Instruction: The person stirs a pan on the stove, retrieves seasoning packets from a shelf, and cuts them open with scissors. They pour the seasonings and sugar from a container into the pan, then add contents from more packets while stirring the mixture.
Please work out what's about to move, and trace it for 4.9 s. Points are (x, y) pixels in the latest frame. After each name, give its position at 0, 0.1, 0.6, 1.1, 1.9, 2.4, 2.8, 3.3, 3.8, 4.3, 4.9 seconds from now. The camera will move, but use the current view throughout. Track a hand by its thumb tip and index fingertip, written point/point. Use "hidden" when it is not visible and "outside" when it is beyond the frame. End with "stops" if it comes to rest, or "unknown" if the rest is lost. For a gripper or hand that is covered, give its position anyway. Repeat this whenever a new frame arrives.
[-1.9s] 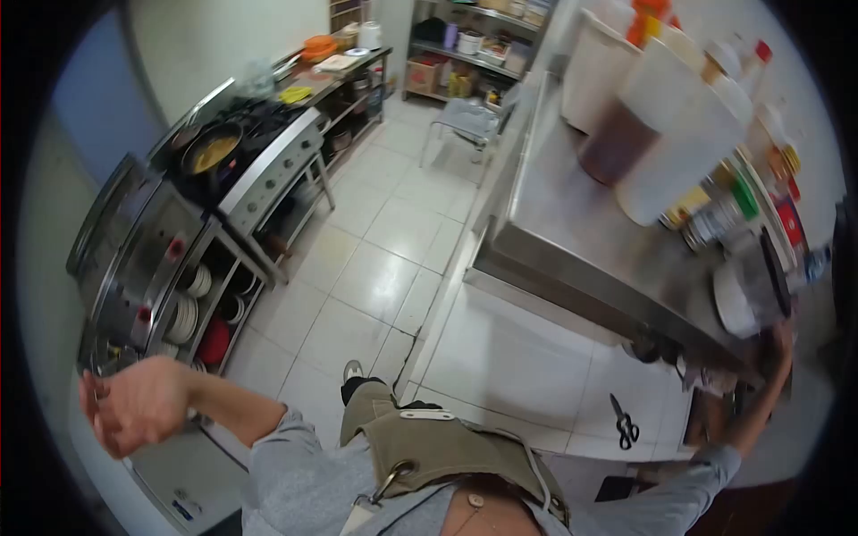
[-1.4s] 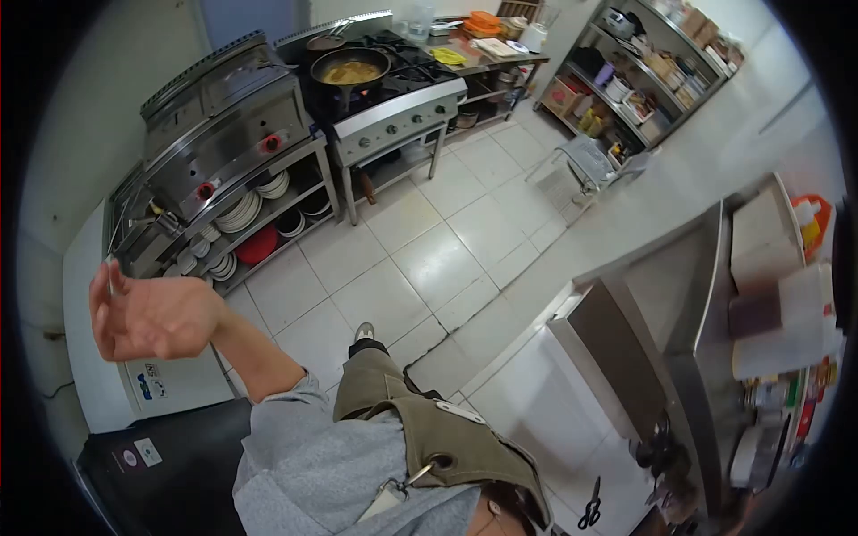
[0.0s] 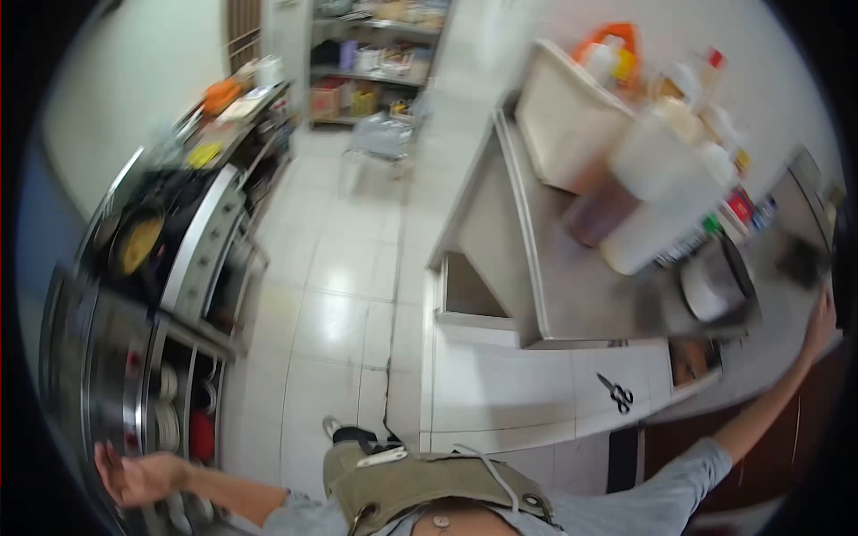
green and pink Ladaku seasoning packet: hidden hidden hidden hidden (608, 72) (281, 146) (264, 206) (173, 227) (140, 203) (143, 206) (145, 210)
red and silver seasoning packet: hidden hidden hidden hidden hidden (258, 143) (231, 232) (143, 213) (119, 205) (122, 216) (125, 223)
left hand: (119, 460)/(99, 465) (115, 427)/(95, 425) (115, 298)/(100, 293) (142, 267)/(128, 261) (165, 267)/(156, 253) (201, 230)/(223, 195) (223, 229)/(236, 222) (141, 212)/(139, 208) (118, 210)/(115, 207) (120, 218)/(119, 220) (124, 221)/(123, 222)

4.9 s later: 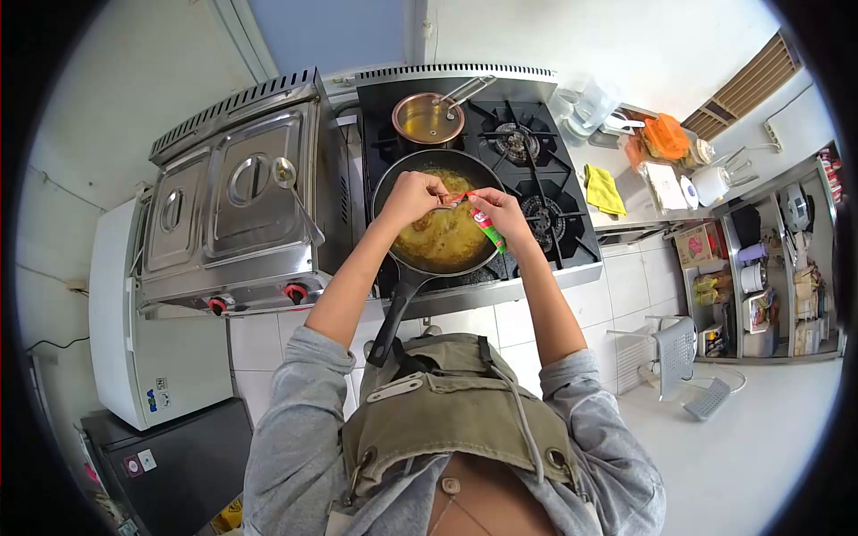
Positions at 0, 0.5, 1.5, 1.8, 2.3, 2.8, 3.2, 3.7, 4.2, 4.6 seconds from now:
green and pink Ladaku seasoning packet: (489, 230) (489, 229) (458, 192) (458, 192) (455, 197) (456, 188) (464, 199) (462, 206) (466, 201) (461, 196)
red and silver seasoning packet: (450, 201) (446, 198) (432, 192) (432, 191) (433, 192) (432, 197) (430, 175) (425, 180) (429, 185) (426, 217)
left hand: (450, 200)/(448, 193) (449, 205)/(443, 198) (432, 194)/(428, 186) (431, 193)/(430, 180) (431, 187)/(438, 179) (435, 197)/(430, 187) (416, 189)/(425, 184) (419, 196)/(422, 190) (426, 204)/(429, 198) (427, 204)/(431, 197)
right hand: (472, 198)/(469, 199) (473, 196)/(469, 198) (467, 187)/(461, 181) (466, 187)/(459, 182) (454, 195)/(453, 182) (464, 192)/(461, 180) (468, 190)/(470, 185) (466, 200)/(466, 194) (476, 201)/(479, 196) (463, 194)/(472, 192)

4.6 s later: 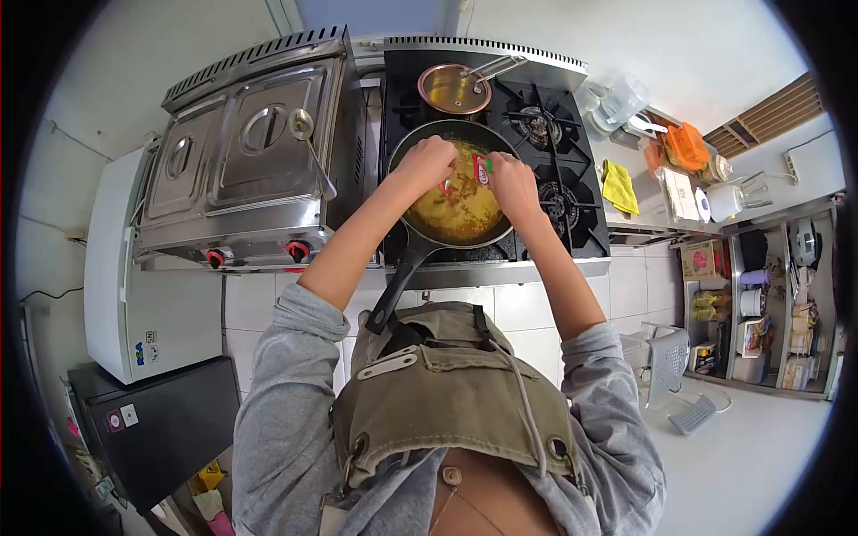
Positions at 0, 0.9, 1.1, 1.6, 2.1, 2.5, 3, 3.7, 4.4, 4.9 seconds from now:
green and pink Ladaku seasoning packet: (483, 167) (484, 164) (486, 165) (487, 172) (488, 169) (492, 168) (488, 173) (495, 166) (522, 176) (174, 398)
red and silver seasoning packet: (444, 185) (448, 179) (450, 180) (448, 182) (455, 171) (460, 164) (459, 174) (439, 195) (415, 221) (164, 396)
left hand: (446, 171)/(452, 165) (449, 169)/(455, 152) (452, 171)/(455, 156) (455, 174)/(450, 164) (459, 173)/(453, 167) (456, 166)/(461, 156) (455, 177)/(463, 155) (457, 168)/(462, 157) (410, 227)/(414, 207) (184, 418)/(180, 404)
right hand: (485, 167)/(494, 165) (495, 173)/(495, 165) (491, 168)/(496, 166) (485, 170)/(491, 166) (485, 167)/(490, 163) (492, 164)/(497, 159) (498, 176)/(496, 170) (499, 175)/(498, 163) (526, 185)/(531, 181) (177, 405)/(183, 403)

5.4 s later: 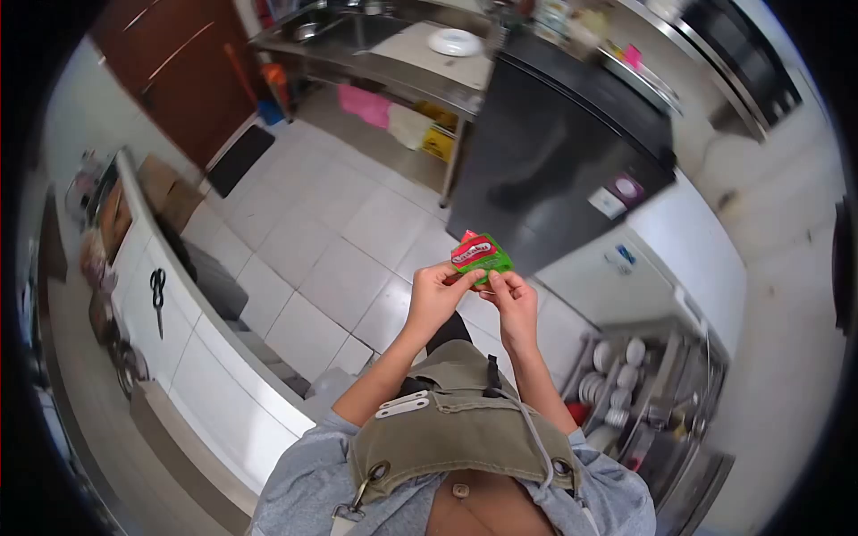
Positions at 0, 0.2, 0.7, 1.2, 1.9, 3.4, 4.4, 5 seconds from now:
green and pink Ladaku seasoning packet: (480, 256) (394, 176) (237, 196) hidden hidden hidden hidden hidden
red and silver seasoning packet: (466, 241) (376, 175) (253, 202) hidden hidden hidden hidden hidden
left hand: (477, 275)/(477, 270) (393, 196)/(388, 194) (243, 199)/(245, 206) (182, 231)/(185, 234) (228, 203)/(232, 205) (574, 521)/(567, 518) outside unknown
right hand: (489, 276)/(485, 276) (407, 182)/(405, 181) (265, 171)/(261, 170) (323, 145)/(328, 146) (404, 263)/(408, 271) outside outside outside

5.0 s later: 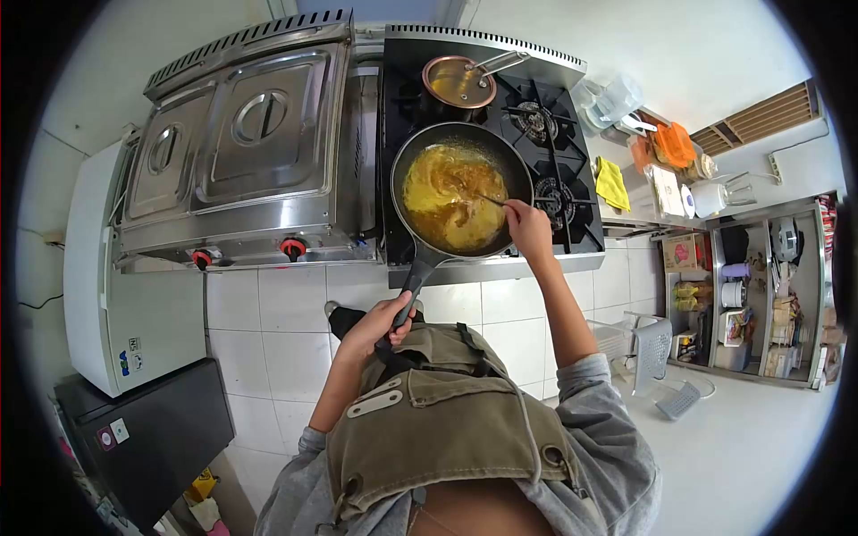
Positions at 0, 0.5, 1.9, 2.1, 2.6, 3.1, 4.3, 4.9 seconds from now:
long metal spoon: (481, 196) (475, 245) (467, 234) (460, 244) (497, 206) (500, 187) (500, 206) (488, 211)
right hand: (509, 207)/(510, 206) (505, 259)/(507, 256) (498, 249)/(498, 246) (491, 266)/(492, 262) (520, 224)/(520, 221) (530, 201)/(530, 200) (527, 223)/(526, 220) (517, 227)/(516, 225)

